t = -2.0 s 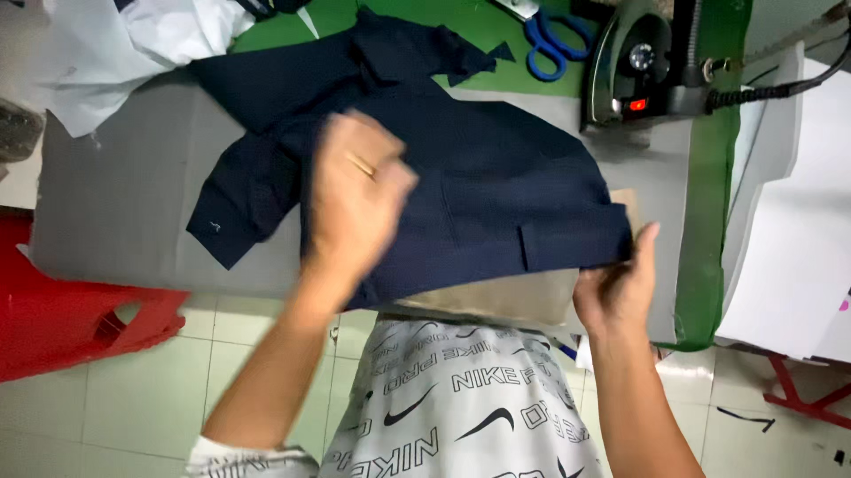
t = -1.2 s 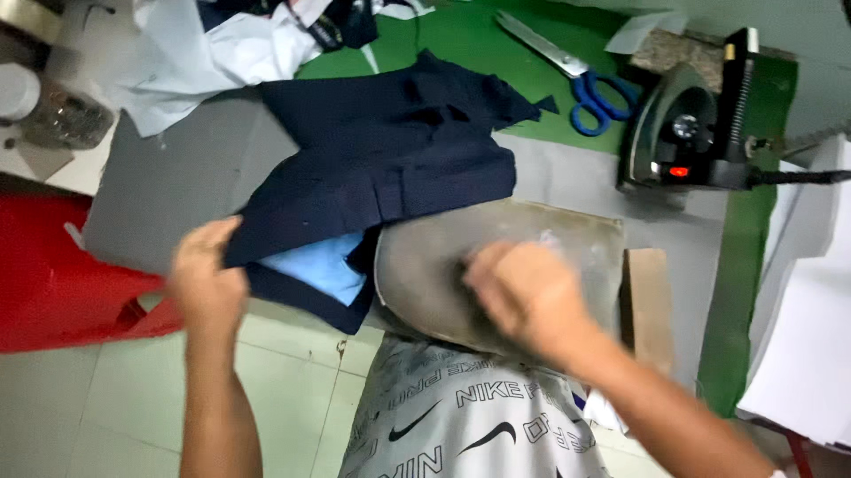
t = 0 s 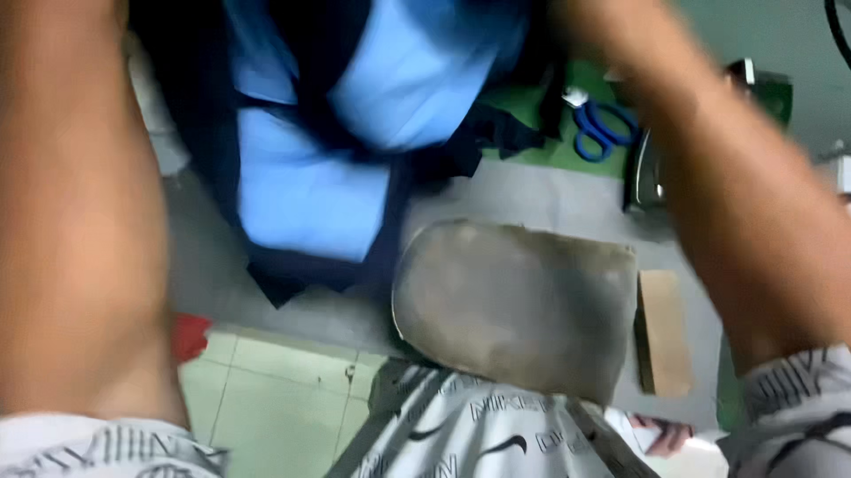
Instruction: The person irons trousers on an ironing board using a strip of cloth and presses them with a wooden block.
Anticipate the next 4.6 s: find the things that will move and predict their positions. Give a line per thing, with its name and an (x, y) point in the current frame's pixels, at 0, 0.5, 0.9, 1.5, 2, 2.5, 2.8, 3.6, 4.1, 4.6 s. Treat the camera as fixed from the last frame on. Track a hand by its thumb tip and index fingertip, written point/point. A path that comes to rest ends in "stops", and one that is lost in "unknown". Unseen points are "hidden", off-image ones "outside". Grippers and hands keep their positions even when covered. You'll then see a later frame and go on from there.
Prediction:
navy trousers: (339, 119) (479, 180) (468, 205) (479, 232) (486, 209) (504, 226) (485, 235) (465, 235) (469, 204) (469, 204)
navy cloth strip: (503, 133) (503, 133) (503, 133) (503, 133) (503, 133) (503, 133) (503, 133) (462, 110) (690, 127) (634, 315)
right hand: (508, 68)/(526, 57) (686, 228)/(701, 227) (649, 318)/(653, 265) (623, 386)/(635, 321) (474, 389)/(493, 305) (568, 194)/(574, 192) (532, 238)/(530, 246) (477, 127)/(495, 114) (794, 154)/(796, 155) (720, 398)/(696, 257)

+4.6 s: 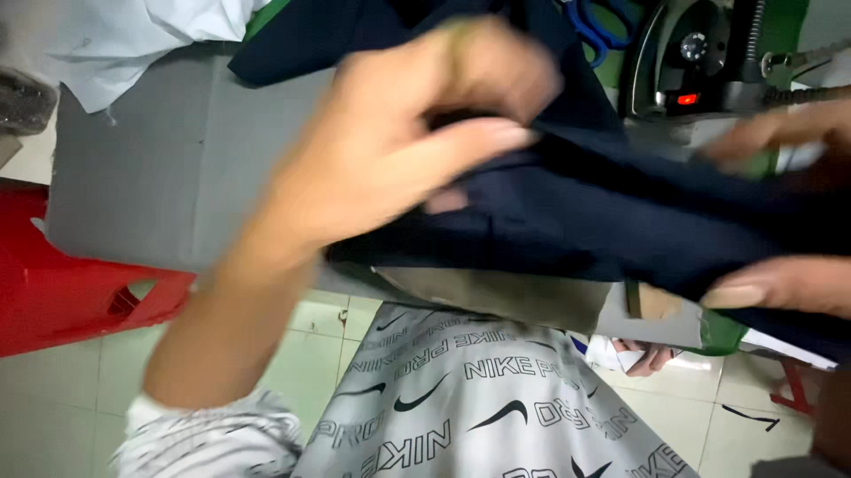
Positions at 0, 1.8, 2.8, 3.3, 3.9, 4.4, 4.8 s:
navy cloth strip: (638, 212) (487, 228) (358, 219) (382, 225) (365, 214) (389, 159) (343, 159)
steam iron: (694, 56) (669, 139) (419, 243) (500, 266) (548, 274) (502, 211) (437, 176)
left hand: (520, 131)/(529, 101) (386, 212)/(365, 189) (321, 196)/(314, 195) (300, 199)/(295, 209) (264, 160)/(264, 173) (301, 114)/(279, 135) (287, 127)/(281, 138)
right hand: (717, 301)/(704, 154) (731, 142)/(714, 160) (390, 277)/(468, 242) (537, 304)/(586, 245) (574, 301)/(617, 250) (485, 179)/(571, 183) (388, 188)/(462, 147)

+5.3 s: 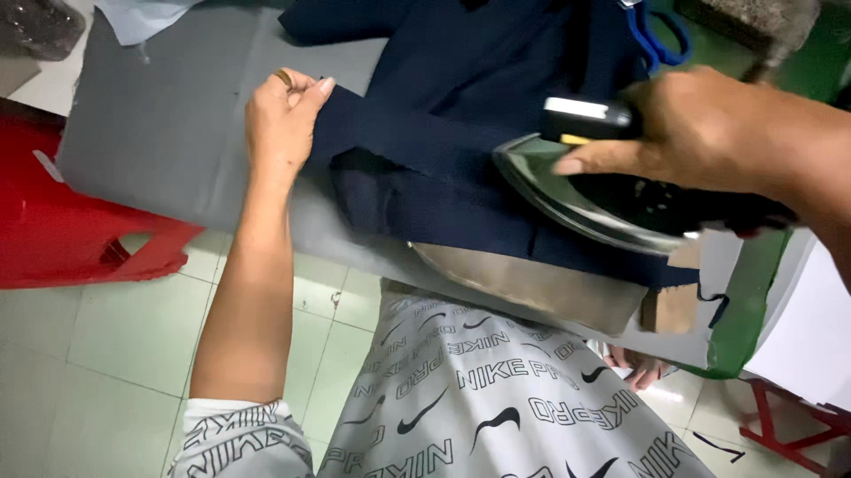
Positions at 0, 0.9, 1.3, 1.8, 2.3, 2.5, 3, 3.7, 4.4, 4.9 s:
navy cloth strip: (432, 143) (393, 212) (406, 229) (473, 233) (493, 228) (487, 193) (359, 195) (438, 188) (485, 216) (478, 217)
steam iron: (605, 179) (649, 223) (548, 241) (620, 266) (666, 279) (680, 268) (465, 219) (589, 239) (678, 261) (680, 259)
left hand: (329, 83)/(319, 97) (260, 133)/(250, 140) (307, 187)/(309, 194) (415, 223)/(397, 205) (413, 207)/(395, 197) (398, 165)/(390, 134) (350, 152)/(352, 164) (363, 143)/(370, 138) (402, 174)/(401, 176) (394, 178)/(384, 185)
right hand: (566, 171)/(667, 155) (642, 242)/(689, 210) (513, 262)/(584, 259) (607, 301)/(680, 277) (650, 304)/(693, 266) (668, 290)/(707, 253) (371, 213)/(457, 200) (528, 247)/(615, 243) (649, 268)/(714, 268) (648, 265)/(709, 265)

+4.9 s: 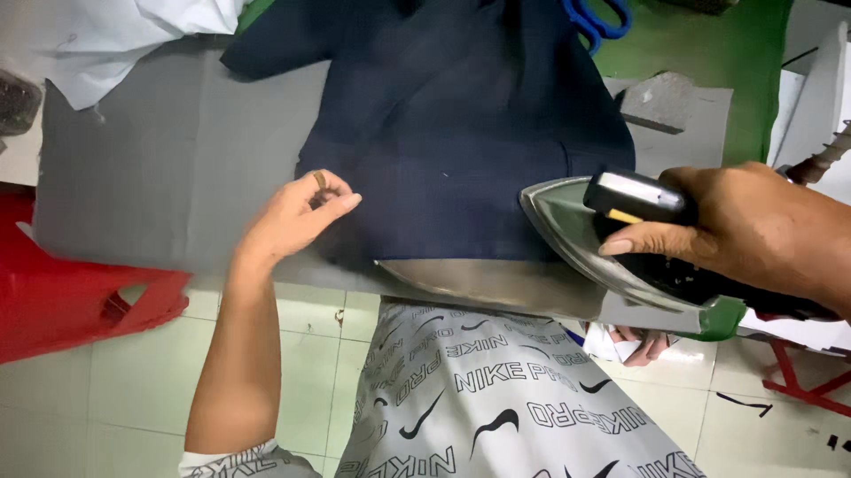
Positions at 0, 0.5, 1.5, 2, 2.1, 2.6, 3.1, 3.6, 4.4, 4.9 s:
navy cloth strip: (445, 223) (445, 223) (425, 249) (565, 194) (550, 139) (160, 60) (236, 87) (247, 92) stops
steam iron: (632, 239) (527, 232) (563, 239) (750, 93) (725, 62) (694, 41) (703, 36) stops
wooden block: (647, 293) (647, 293) (647, 293) (647, 293) (647, 293) (647, 293) (669, 205) (528, 219) (616, 186) (636, 161)
left hand: (354, 198)/(347, 207) (331, 228)/(325, 208) (388, 291)/(372, 277) (510, 174)/(494, 177) (474, 79)/(460, 71) (160, 107)/(130, 93) (301, 155)/(288, 155) (399, 208)/(400, 144) (504, 245)/(496, 223) (513, 249)/(501, 217)
right hand: (608, 247)/(670, 238) (479, 278)/(557, 239) (581, 287)/(597, 260) (769, 18)/(773, 80) outside/(744, 21) outside (640, 221)/(673, 189) (477, 256)/(465, 209) (572, 221)/(597, 167) (585, 209)/(611, 150)

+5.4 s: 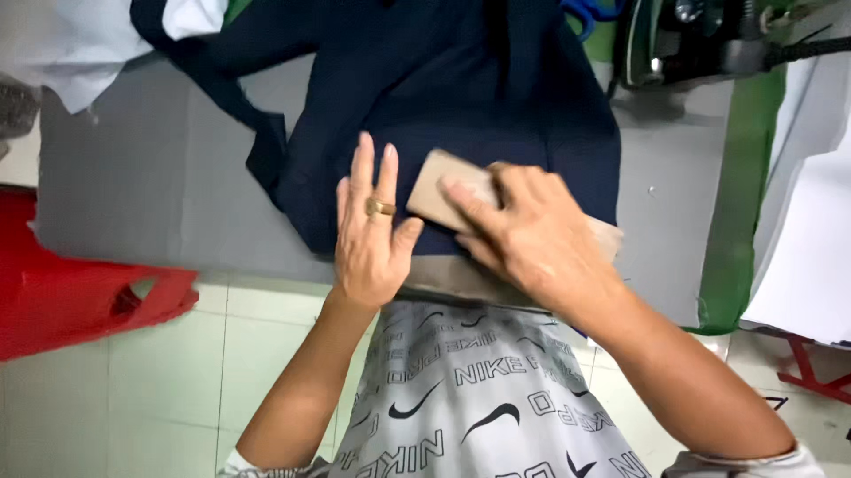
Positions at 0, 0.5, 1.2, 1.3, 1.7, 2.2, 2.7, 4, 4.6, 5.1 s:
navy trousers: (452, 113) (452, 113) (455, 114) (478, 105) (408, 150) (422, 135) (436, 110) stops
navy cloth strip: (226, 93) (226, 93) (226, 93) (226, 93) (226, 93) (226, 93) (226, 93) (412, 121) (483, 317) (485, 256)
wooden block: (505, 212) (677, 243) (645, 242) stops
left hand: (417, 223)/(393, 153) (454, 252)/(444, 184) (456, 276)/(437, 199) (461, 262)/(434, 189) (204, 258)/(197, 202) (293, 231)/(321, 179) (348, 227)/(355, 187) (413, 264)/(464, 219) (348, 305)/(373, 279) (366, 215)/(361, 198)
right hand: (470, 228)/(456, 172) (636, 221)/(669, 184) (651, 192)/(660, 164) (750, 163)/(753, 123) (595, 247)/(581, 232) (503, 105)/(553, 148) (650, 140)/(651, 151) (556, 299)/(615, 180) (609, 360)/(599, 363) (617, 235)/(620, 241)

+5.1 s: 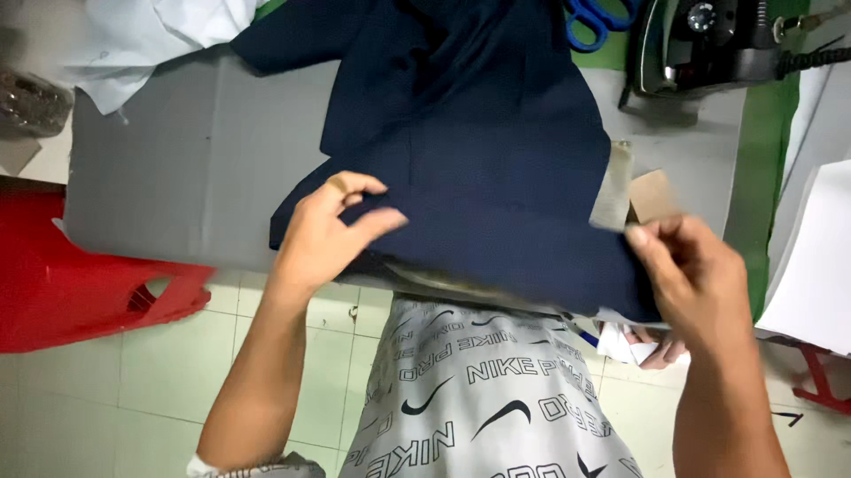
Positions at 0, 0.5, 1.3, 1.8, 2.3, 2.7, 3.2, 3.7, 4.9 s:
navy cloth strip: (505, 252) (491, 223) (314, 202) (314, 202) (314, 202) (314, 202) (333, 205) (370, 207) (402, 211)
steam iron: (701, 33) (701, 33) (623, 149) (478, 219) (445, 211) (435, 208) (432, 215) (499, 217) (592, 244)
left hand: (389, 212)/(383, 196) (361, 190)/(349, 178) (437, 223)/(423, 170) (345, 196)/(325, 160) (279, 180)/(281, 163) (245, 199)/(254, 188) (302, 188)/(305, 186) (310, 188)/(312, 191) (300, 185)/(300, 188)
right hand: (634, 236)/(637, 242) (685, 159)/(687, 176) (618, 215)/(683, 146) (473, 223)/(553, 207) (434, 232)/(513, 195) (416, 231)/(493, 191) (412, 226)/(492, 194) (487, 224)/(566, 194) (593, 251)/(664, 227)

